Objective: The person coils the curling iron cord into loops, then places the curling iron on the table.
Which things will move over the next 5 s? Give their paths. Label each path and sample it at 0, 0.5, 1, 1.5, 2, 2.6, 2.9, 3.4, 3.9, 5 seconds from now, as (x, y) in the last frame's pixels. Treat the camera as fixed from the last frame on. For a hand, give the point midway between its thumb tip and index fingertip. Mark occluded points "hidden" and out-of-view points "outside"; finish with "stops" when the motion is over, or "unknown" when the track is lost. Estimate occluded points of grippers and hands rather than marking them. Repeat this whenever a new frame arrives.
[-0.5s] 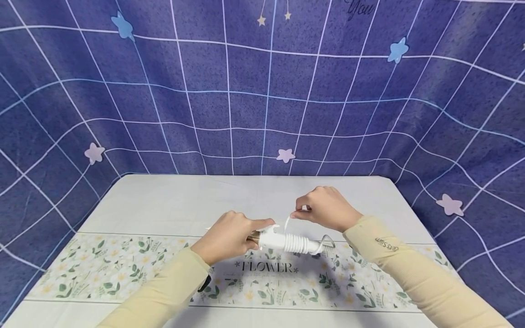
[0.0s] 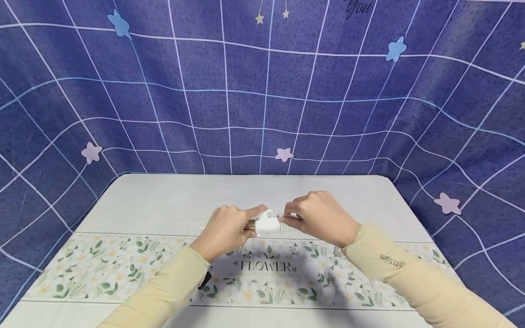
white curling iron with cord: (272, 226) (268, 210) (267, 208) (263, 202) (261, 197) (266, 203) (274, 213) (280, 235) (283, 242) (280, 232)
left hand: (256, 221) (251, 211) (247, 209) (246, 204) (244, 201) (251, 205) (258, 215) (265, 231) (266, 237) (264, 229)
right hand: (279, 220) (276, 214) (274, 222) (275, 235) (281, 245) (288, 239) (290, 233) (295, 223) (289, 218) (300, 207)

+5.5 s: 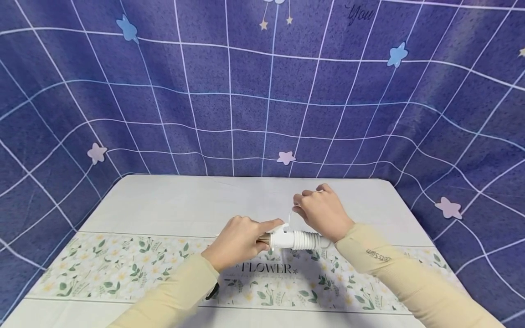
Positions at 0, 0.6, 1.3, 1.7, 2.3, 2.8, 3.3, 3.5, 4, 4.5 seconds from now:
white curling iron with cord: (285, 239) (279, 230) (277, 221) (274, 226) (271, 226) stops
left hand: (271, 236) (266, 228) (261, 222) (259, 226) (256, 228) (256, 226) (256, 223) stops
right hand: (291, 208) (282, 215) (284, 239) (285, 240) (283, 235) (279, 232) (276, 228) (275, 227) (279, 230) (280, 229)

